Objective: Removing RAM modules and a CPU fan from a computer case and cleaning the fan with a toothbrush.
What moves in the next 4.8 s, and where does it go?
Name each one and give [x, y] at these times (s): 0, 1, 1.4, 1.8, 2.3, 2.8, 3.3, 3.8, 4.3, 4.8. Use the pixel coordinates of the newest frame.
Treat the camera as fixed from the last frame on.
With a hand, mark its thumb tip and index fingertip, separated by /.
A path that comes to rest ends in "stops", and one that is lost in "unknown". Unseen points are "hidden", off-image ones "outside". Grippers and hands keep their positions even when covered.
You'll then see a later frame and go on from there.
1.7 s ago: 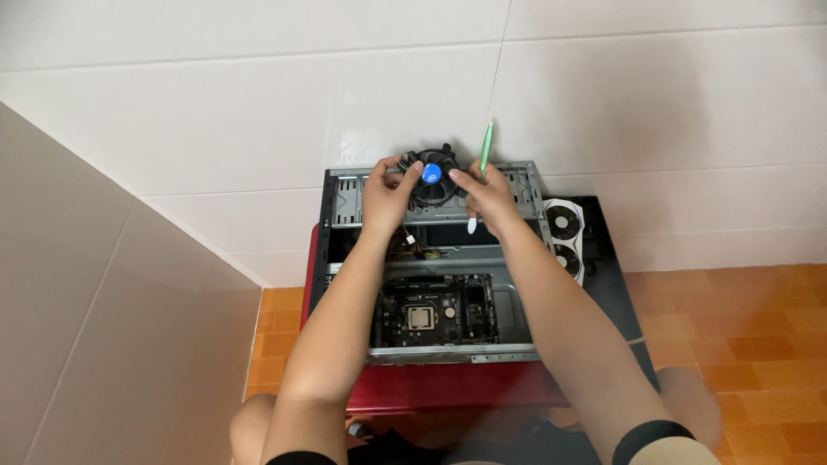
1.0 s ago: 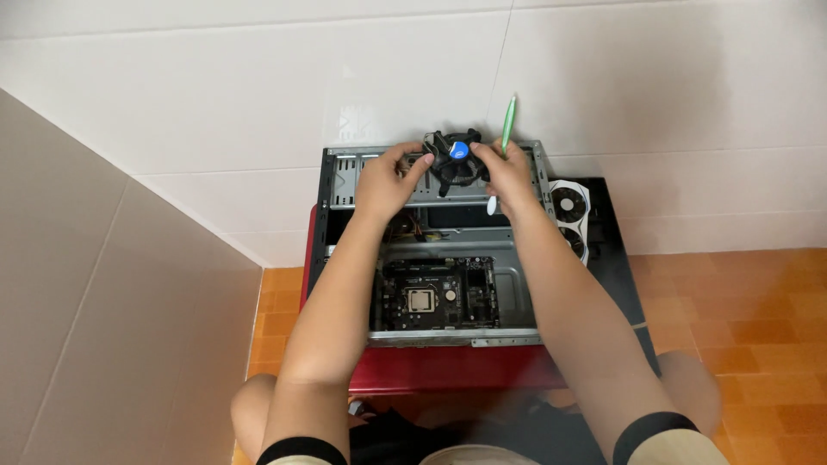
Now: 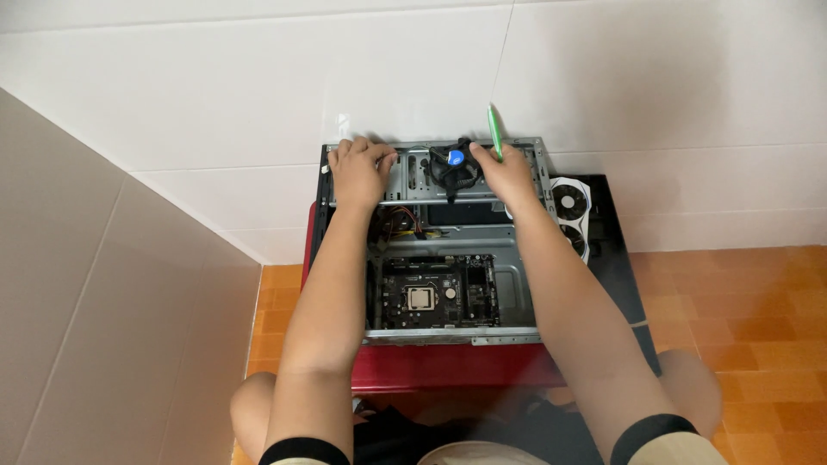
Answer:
green and white toothbrush: [500, 155] [529, 137] [522, 135] [513, 130] [511, 128] [510, 130] [504, 137] [499, 134] stops
left hand: [393, 157]/[392, 155] [463, 203]/[447, 129] [448, 201]/[450, 124] [449, 196]/[447, 129] [456, 192]/[439, 134] [452, 189]/[436, 130] [457, 187]/[435, 132] [455, 186]/[428, 130] stops
right hand: [473, 147]/[492, 167] [563, 112]/[529, 127] [553, 116]/[527, 126] [539, 112]/[519, 121] [528, 111]/[512, 122] [520, 113]/[505, 126] [508, 117]/[500, 132] [507, 116]/[497, 128] [499, 118]/[492, 125] [498, 119]/[491, 126]

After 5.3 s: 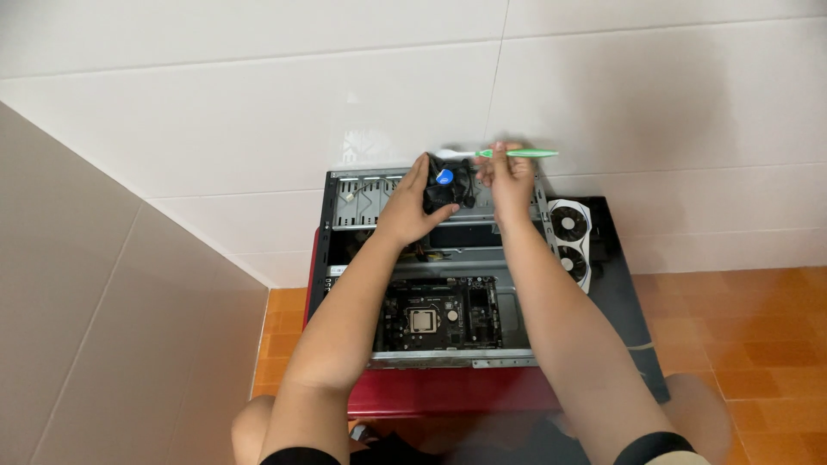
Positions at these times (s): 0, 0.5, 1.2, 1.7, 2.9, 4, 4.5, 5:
green and white toothbrush: [498, 154] [504, 156] [491, 159] [490, 163] [492, 175] [487, 178] [484, 179] [480, 178]
right hand: [501, 143]/[492, 148] [511, 142]/[500, 151] [484, 146]/[487, 155] [484, 149]/[489, 161] [496, 147]/[474, 177] [493, 152]/[468, 183] [490, 152]/[466, 183] [485, 152]/[463, 183]

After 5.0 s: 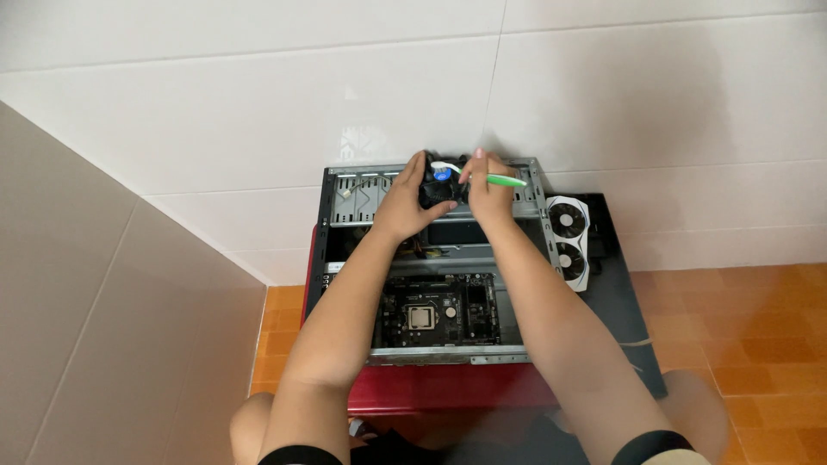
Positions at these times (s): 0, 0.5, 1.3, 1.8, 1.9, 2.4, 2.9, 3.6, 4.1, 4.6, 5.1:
right hand: [483, 149]/[462, 181] [473, 151]/[459, 181] [489, 153]/[460, 175] [481, 156]/[464, 179] [473, 155]/[458, 178] [468, 156]/[460, 175] [465, 153]/[462, 175] [472, 151]/[464, 177] [468, 153]/[458, 179] [450, 155]/[450, 181] [498, 143]/[473, 181]

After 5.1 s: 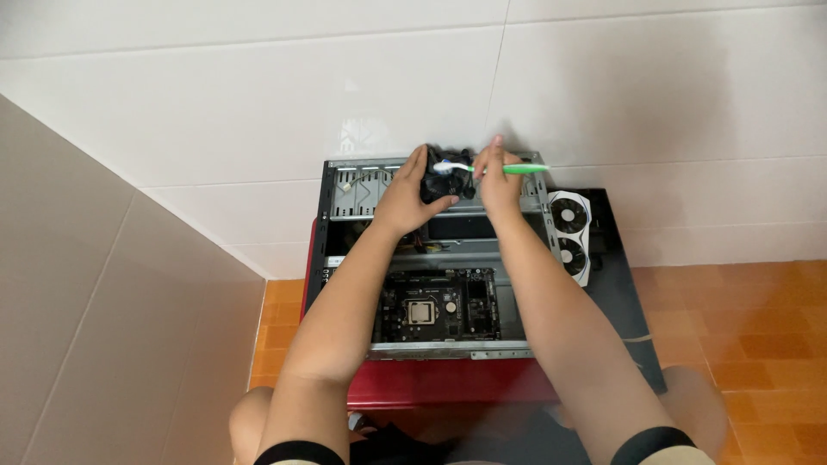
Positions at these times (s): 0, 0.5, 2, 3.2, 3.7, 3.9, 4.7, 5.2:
green and white toothbrush: [491, 169] [507, 162] [520, 162] [530, 162] [526, 161] [518, 162] [520, 161] [525, 160]
left hand: [455, 201]/[424, 147] [456, 200]/[424, 147] [456, 201]/[424, 149] [455, 202]/[424, 148] [453, 202]/[423, 151] [453, 206]/[424, 158] [451, 203]/[426, 166] [449, 200]/[424, 181]
right hand: [502, 138]/[476, 176] [530, 133]/[492, 163] [529, 133]/[501, 159] [544, 134]/[512, 160] [545, 133]/[512, 161] [535, 133]/[504, 161] [533, 131]/[505, 164] [542, 131]/[512, 161]

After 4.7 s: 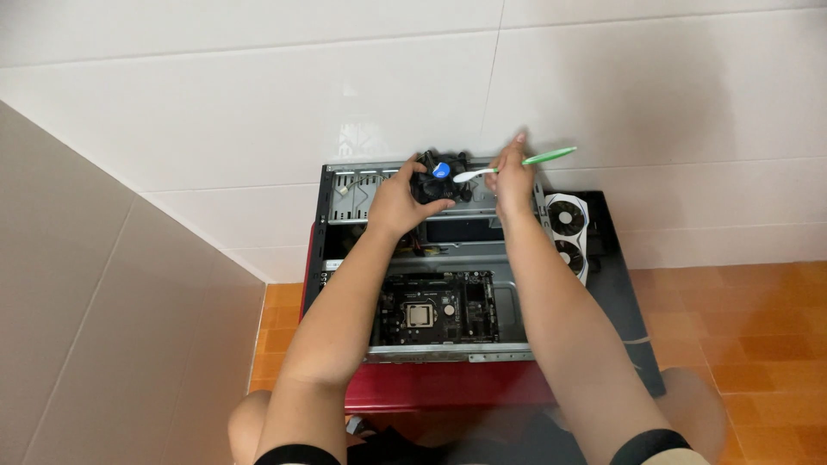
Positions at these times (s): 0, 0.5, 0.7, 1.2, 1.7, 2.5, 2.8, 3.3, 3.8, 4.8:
green and white toothbrush: [516, 164] [521, 163] [521, 157] [516, 144] [511, 155] stops
left hand: [448, 206]/[422, 169] [445, 204]/[421, 184] stops
right hand: [528, 135]/[501, 168] [537, 135]/[507, 164] [533, 137]/[509, 148] [540, 132]/[517, 140] [524, 138]/[503, 150] stops

